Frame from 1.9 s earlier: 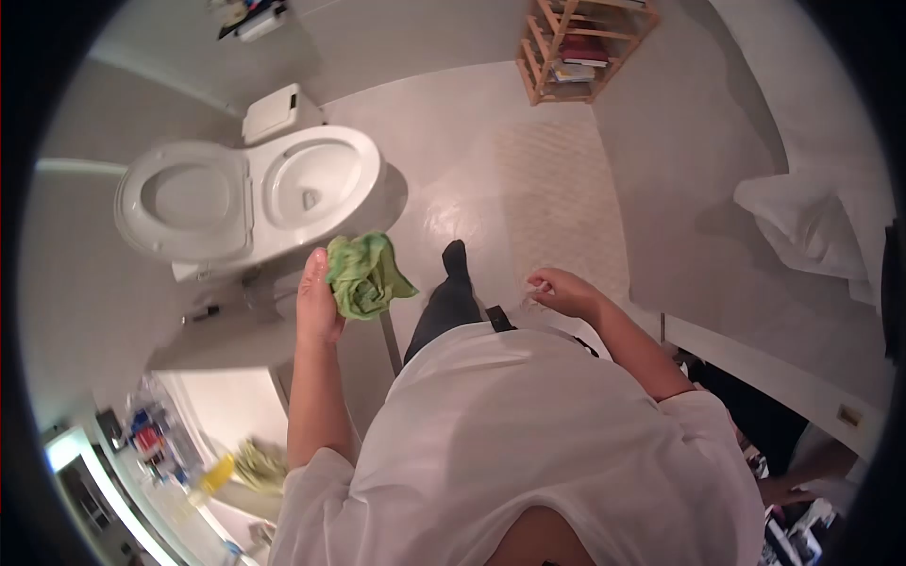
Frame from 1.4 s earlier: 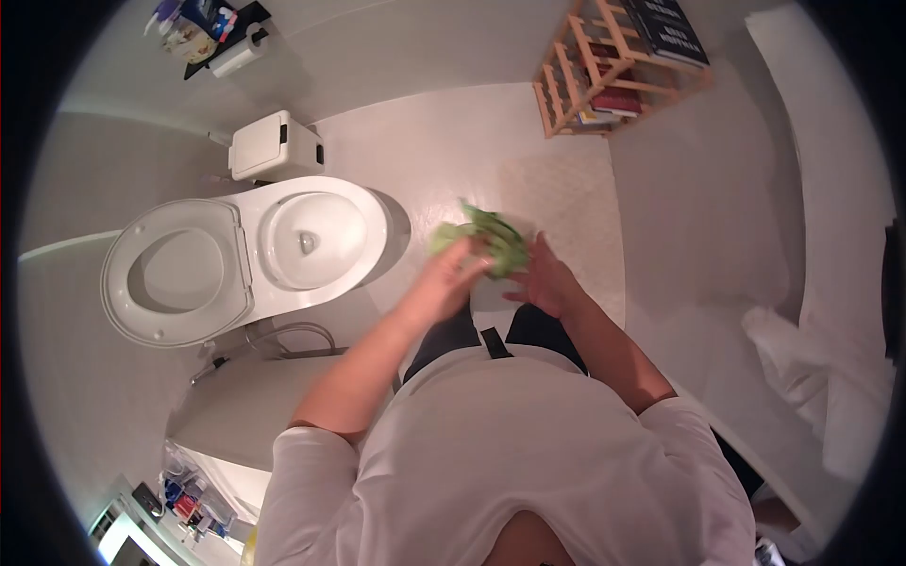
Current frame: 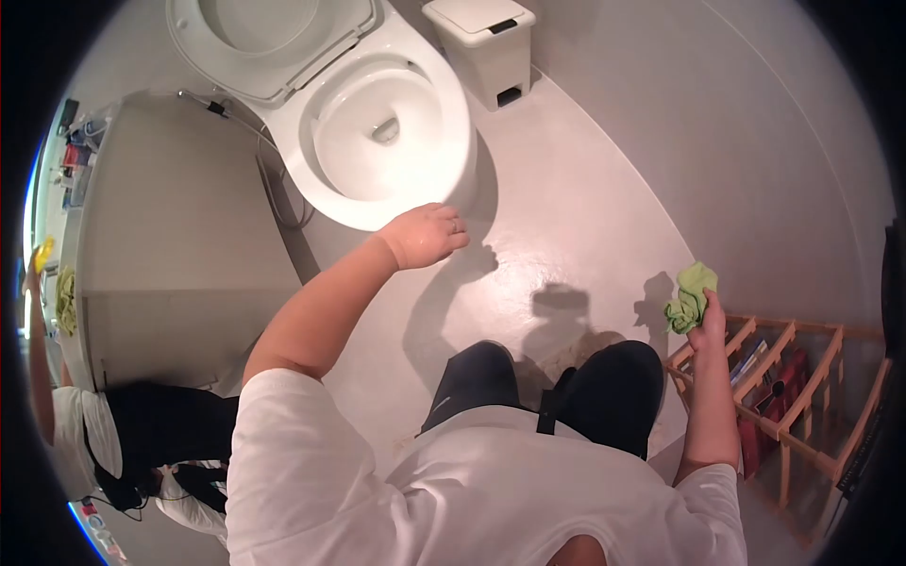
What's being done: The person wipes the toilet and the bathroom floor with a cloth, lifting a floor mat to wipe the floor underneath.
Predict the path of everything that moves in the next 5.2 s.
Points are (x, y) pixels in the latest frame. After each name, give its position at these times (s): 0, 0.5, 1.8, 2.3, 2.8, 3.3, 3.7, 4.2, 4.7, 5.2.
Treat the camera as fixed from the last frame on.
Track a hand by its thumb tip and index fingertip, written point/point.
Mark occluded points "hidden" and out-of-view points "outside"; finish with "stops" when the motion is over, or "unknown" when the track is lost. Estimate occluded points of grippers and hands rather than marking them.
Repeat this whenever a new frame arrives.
green cleaning cloth: (689, 297) (453, 118) (422, 173) (307, 183) (504, 146) (434, 114) (439, 48) (575, 219) (434, 119) (346, 295)
left hand: (449, 246)/(460, 242) (448, 242)/(450, 237) (320, 339)/(319, 343) (333, 298)/(327, 296) (359, 243)/(348, 231) (431, 237)/(442, 227) (431, 227)/(447, 217) (438, 226)/(449, 218) (433, 227)/(437, 215) (302, 245)/(296, 236)
right hand: (705, 285)/(694, 280) (453, 131)/(460, 113) (437, 183)/(421, 162) (306, 208)/(290, 199) (520, 162)/(501, 143) (449, 116)/(440, 102) (449, 57)/(448, 61) (577, 203)/(575, 193) (438, 109)/(438, 106) (326, 270)/(320, 276)

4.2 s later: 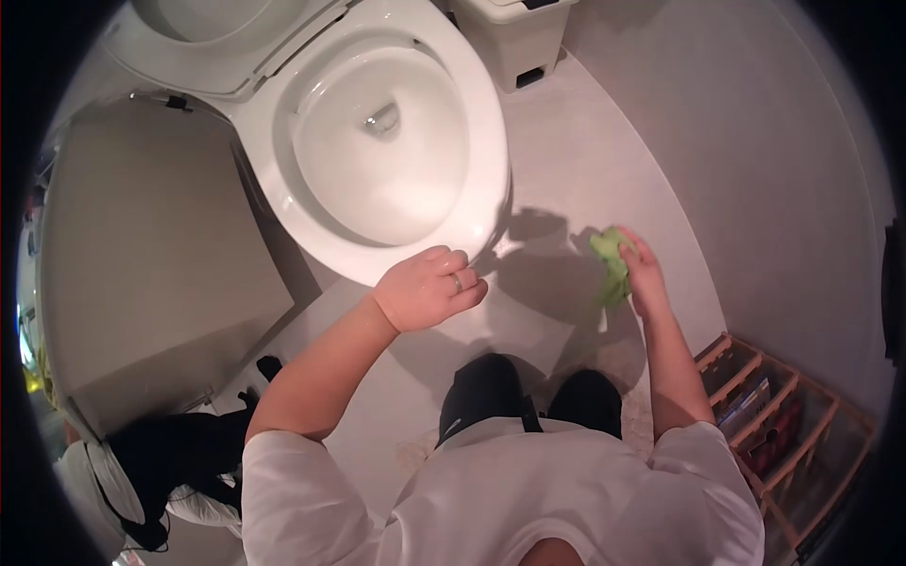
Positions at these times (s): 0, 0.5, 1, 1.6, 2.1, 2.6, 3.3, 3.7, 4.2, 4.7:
green cleaning cloth: (612, 263) (452, 134) (356, 390) (683, 320) (697, 329) (709, 296) (650, 158) (524, 193) (508, 180) (480, 118)
left hand: (461, 295)/(476, 287) (455, 299)/(462, 291) (300, 385)/(291, 384) (555, 296)/(568, 284) (538, 301)/(523, 256) (555, 270)/(520, 223) stops
right hand: (617, 247)/(614, 229) (459, 121)/(459, 115) (327, 362)/(319, 360) (690, 326)/(701, 315) (675, 315)/(689, 313) (706, 295)/(715, 290) (650, 174)/(645, 163) (544, 174)/(534, 170) (516, 185)/(508, 186) (494, 153)/(483, 139)

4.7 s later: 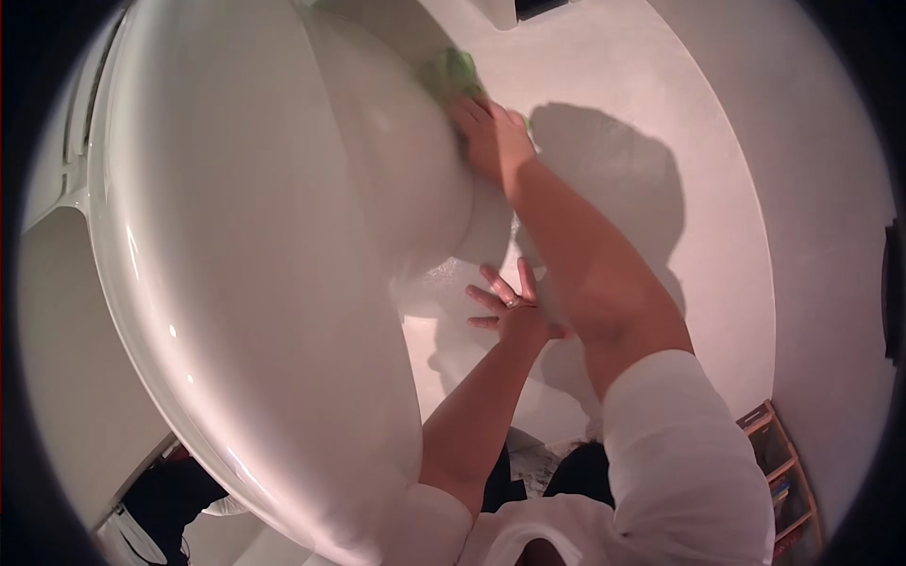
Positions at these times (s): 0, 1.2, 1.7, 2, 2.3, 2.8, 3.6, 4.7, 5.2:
green cleaning cloth: (450, 74) (711, 246) (690, 288) (690, 288) (671, 243) (604, 353) (696, 439) (657, 495) (607, 504)
left hand: (565, 331)/(518, 261) (571, 341)/(511, 258) (486, 328)/(460, 284) (394, 325)/(369, 316) (394, 326)/(369, 316) stops
right hand: (478, 138)/(458, 111) (685, 287)/(688, 260) (660, 316)/(669, 286) (660, 313)/(672, 285) (641, 246)/(657, 225) (608, 375)/(612, 355) (687, 437)/(699, 434) (661, 501)/(660, 495) (614, 511)/(623, 506)

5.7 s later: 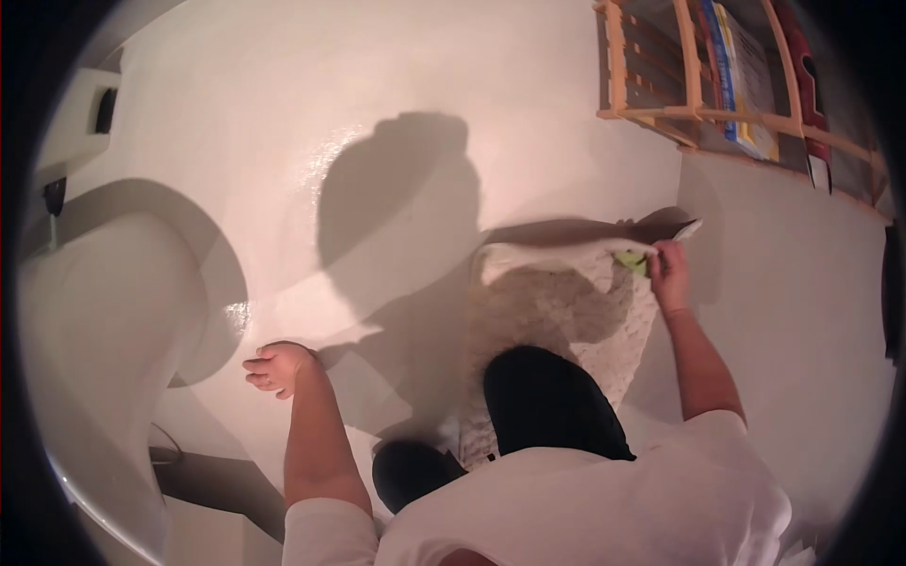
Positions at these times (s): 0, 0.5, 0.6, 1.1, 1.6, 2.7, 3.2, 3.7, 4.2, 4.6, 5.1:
green cleaning cloth: (633, 262) (434, 135) (359, 247) (421, 216) (422, 216) (287, 301) (289, 300) (250, 441) (264, 446) (235, 379) (219, 449)
beige textured floor mat: (556, 331) (365, 460) stops
left hand: (258, 353)/(245, 365) (257, 351)/(244, 366) (258, 351)/(245, 366) (258, 351)/(245, 366) (264, 340)/(247, 348) (260, 346)/(246, 361) (257, 437)/(244, 444) (262, 433)/(245, 440) (258, 458)/(252, 449) (246, 396)/(234, 384) (243, 448)/(229, 454)
right hand: (651, 257)/(654, 248) (426, 177)/(428, 152) (391, 293)/(367, 277) (428, 264)/(411, 231) (427, 264)/(412, 228) (312, 325)/(289, 310) (310, 316)/(287, 297) (256, 451)/(236, 444) (273, 365)/(255, 345) (272, 364)/(254, 344) unknown

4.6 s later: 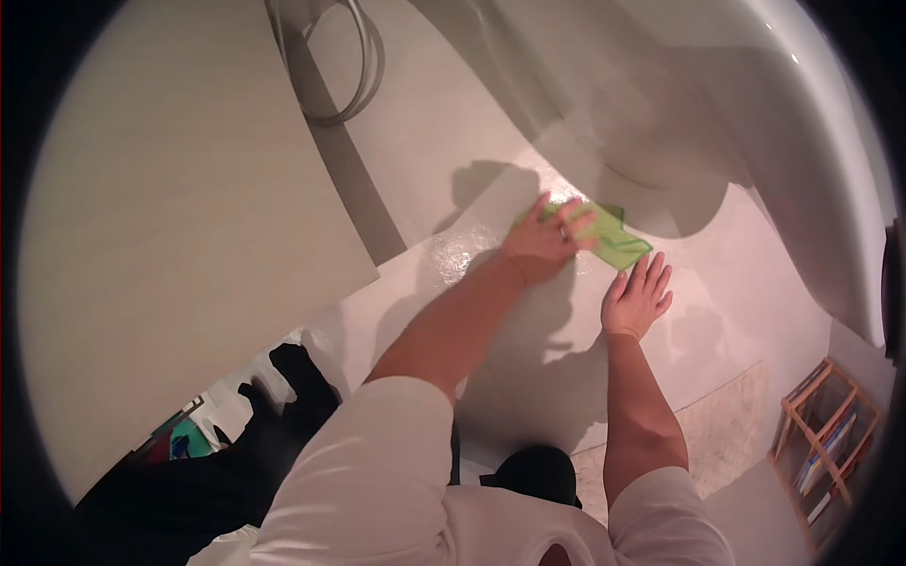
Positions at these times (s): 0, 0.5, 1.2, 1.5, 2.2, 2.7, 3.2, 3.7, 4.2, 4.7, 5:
green cleaning cloth: (600, 231) (401, 193) (419, 128) (418, 260) (362, 97) (402, 211) (392, 249) (336, 371) (488, 352) (749, 349) (649, 378)
left hand: (568, 243)/(589, 227) (425, 234)/(402, 212) (447, 169)/(422, 145) (448, 294)/(429, 271) (398, 105)/(362, 107) (432, 232)/(397, 228) (412, 265)/(401, 253) (346, 345)/(338, 344) (479, 366)/(473, 342) (525, 390)/(532, 315) (521, 391)/(527, 309)

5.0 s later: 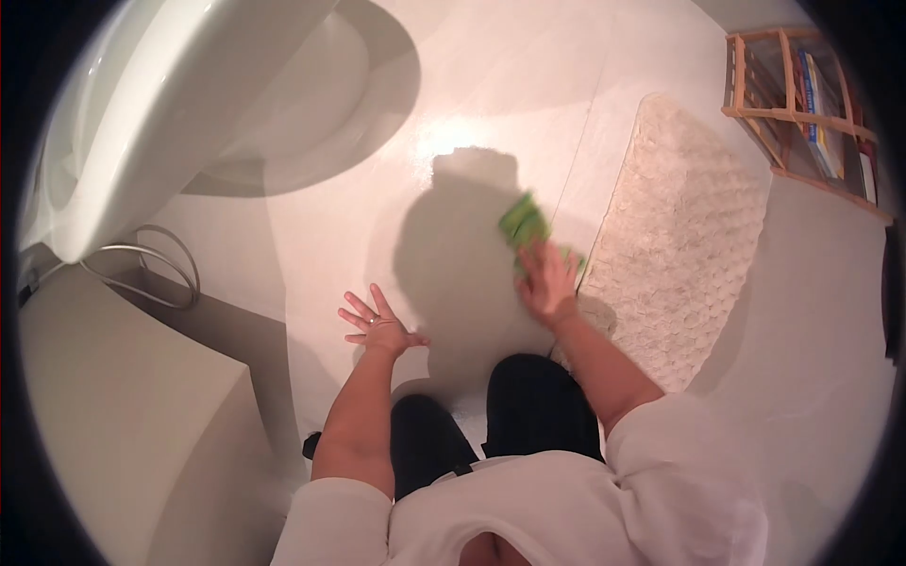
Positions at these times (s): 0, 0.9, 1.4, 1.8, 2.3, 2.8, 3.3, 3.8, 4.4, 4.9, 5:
green cleaning cloth: (528, 231) (526, 246) (525, 251) (483, 306) (484, 245) (414, 365) (399, 270) (327, 359) (347, 431) (477, 378) (449, 428)
left hand: (429, 343)/(368, 287) (410, 355)/(352, 313) (413, 370)/(346, 343) (415, 373)/(348, 346) (416, 381)/(350, 347) (401, 388)/(349, 353) (407, 444)/(358, 422) stops
right hand: (525, 269)/(530, 236) (517, 286)/(516, 263) (515, 285)/(514, 260) (492, 345)/(480, 329) (488, 272)/(477, 253) (438, 400)/(418, 389) (415, 297)/(397, 275) (335, 351)/(314, 343) (351, 415)/(343, 413) (493, 410)/(478, 397) (487, 439)/(472, 433)

